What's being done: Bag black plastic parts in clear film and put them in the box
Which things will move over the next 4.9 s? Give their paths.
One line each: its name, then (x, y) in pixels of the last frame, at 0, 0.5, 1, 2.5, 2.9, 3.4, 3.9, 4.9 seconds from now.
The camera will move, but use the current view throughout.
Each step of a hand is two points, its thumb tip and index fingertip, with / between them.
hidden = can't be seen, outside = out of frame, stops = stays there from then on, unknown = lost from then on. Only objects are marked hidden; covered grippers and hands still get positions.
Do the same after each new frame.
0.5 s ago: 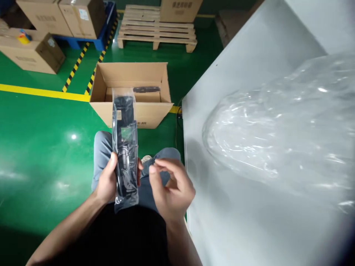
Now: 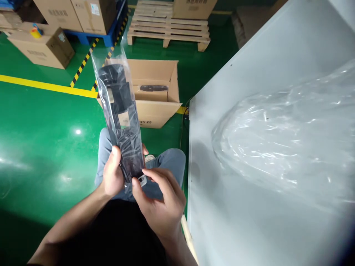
long black plastic part: (123, 124) (125, 123) (116, 126) (117, 127) (112, 126) (109, 123) (111, 121) hidden
clear plastic film wrapper: (122, 120) (123, 117) (115, 125) (117, 127) (112, 125) (108, 122) (108, 116) (121, 126)
left hand: (114, 142)/(142, 152) (125, 151)/(141, 148) (110, 135)/(136, 138) (107, 126)/(131, 130) (100, 125)/(125, 124) (104, 129)/(127, 134) (115, 144)/(134, 142) unknown
right hand: (139, 175)/(142, 170) (142, 169)/(141, 166) (145, 170)/(146, 167) (146, 175)/(144, 173) (140, 176)/(138, 174) (147, 175)/(143, 174) (142, 168)/(136, 165) (149, 163)/(146, 163)

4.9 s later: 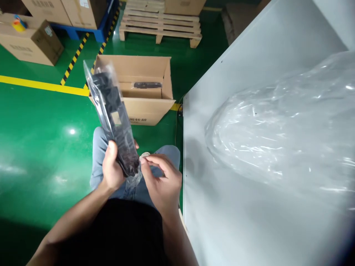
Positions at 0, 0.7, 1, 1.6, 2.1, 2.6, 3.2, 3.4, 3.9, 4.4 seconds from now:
long black plastic part: hidden (111, 133) (105, 128) (110, 134) (114, 138) (104, 136) (88, 129) (89, 129) (89, 128) (94, 126)
clear plastic film wrapper: (115, 124) (111, 134) (104, 127) (111, 134) (114, 139) (103, 136) (86, 128) (87, 128) (87, 127) (93, 126)
right hand: (144, 161)/(141, 161) (137, 176)/(134, 170) (135, 174)/(133, 170) (137, 174)/(139, 167) (137, 172)/(131, 173) (130, 171)/(127, 173) (140, 159)/(138, 165) (143, 158)/(140, 165) (141, 158)/(141, 166) (147, 158)/(149, 167)

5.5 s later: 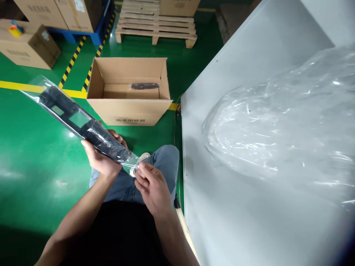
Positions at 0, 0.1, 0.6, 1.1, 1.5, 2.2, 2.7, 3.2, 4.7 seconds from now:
long black plastic part: (86, 126) (82, 124) (81, 126) (80, 128) (94, 122) (117, 127) (106, 117) (105, 110) (169, 135)
clear plastic film wrapper: (84, 125) (79, 122) (80, 126) (79, 128) (94, 123) (119, 129) (108, 120) (101, 105) (171, 133)
left hand: (78, 137)/(102, 121) (78, 138)/(103, 120) (75, 136)/(99, 121) (69, 136)/(97, 122) (74, 122)/(106, 114) (134, 151)/(128, 129) (138, 152)/(126, 129) (142, 164)/(133, 138) (134, 172)/(144, 141)
right hand: (138, 160)/(143, 173) (140, 161)/(145, 175) (131, 167)/(128, 170) (132, 174)/(129, 179) (124, 179)/(121, 180) (136, 168)/(134, 167) (141, 165)/(141, 163) (145, 160)/(142, 155) (169, 151)/(148, 137)

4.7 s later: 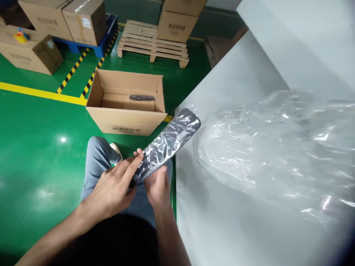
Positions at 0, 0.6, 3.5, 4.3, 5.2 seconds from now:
long black plastic part: (164, 148) (155, 153) (154, 163) (163, 161) (144, 170)
clear plastic film wrapper: (165, 146) (157, 150) (158, 154) (160, 155) (142, 157)
left hand: (129, 181)/(141, 152) (138, 177)/(137, 163) (142, 158)/(141, 165) (136, 163)/(132, 166) (134, 159)/(132, 163)
right hand: (163, 163)/(144, 148) (157, 166)/(135, 161) (157, 165)/(154, 159) (167, 161)/(161, 157) (152, 168)/(143, 164)

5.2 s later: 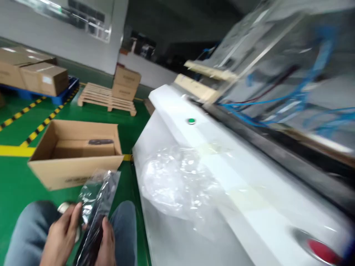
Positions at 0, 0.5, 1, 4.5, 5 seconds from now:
long black plastic part: (99, 220) (105, 218) (93, 197) hidden (163, 129)
clear plastic film wrapper: (97, 203) (90, 206) (82, 197) (167, 81) (239, 141)
left hand: (86, 210)/(84, 216) (74, 203)/(70, 208) (74, 170)/(75, 179) unknown
right hand: (107, 214)/(98, 213) (101, 219)/(99, 209) (89, 188)/(94, 185) (170, 88)/(175, 85) (208, 122)/(214, 121)

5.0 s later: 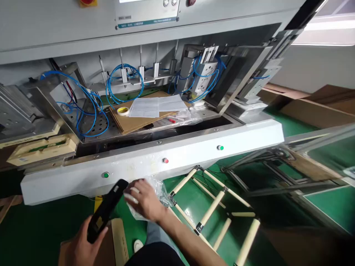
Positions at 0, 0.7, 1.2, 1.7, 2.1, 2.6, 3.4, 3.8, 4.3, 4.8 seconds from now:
long black plastic part: (107, 209) (133, 154) (140, 153) (140, 155) (136, 154) (132, 153) (136, 156) (134, 156) stops
clear plastic film wrapper: (136, 185) (137, 166) (139, 164) (140, 164) (136, 163) (133, 160) (137, 158) (135, 153) stops
left hand: (102, 225)/(93, 216) (125, 160)/(119, 154) (130, 158)/(127, 150) (130, 159)/(128, 150) (121, 168)/(120, 164) (115, 156)/(116, 157) (126, 164)/(128, 153) (124, 158)/(129, 153) (126, 162)/(128, 153) (127, 159)/(124, 162)
right hand: (124, 199)/(122, 191) (143, 165)/(137, 161) (146, 165)/(140, 161) (146, 164)/(141, 160) (146, 158)/(144, 158) (150, 151)/(145, 149) (131, 163)/(130, 151) (135, 158)/(132, 153) (134, 158)/(133, 149) (140, 161)/(138, 161)

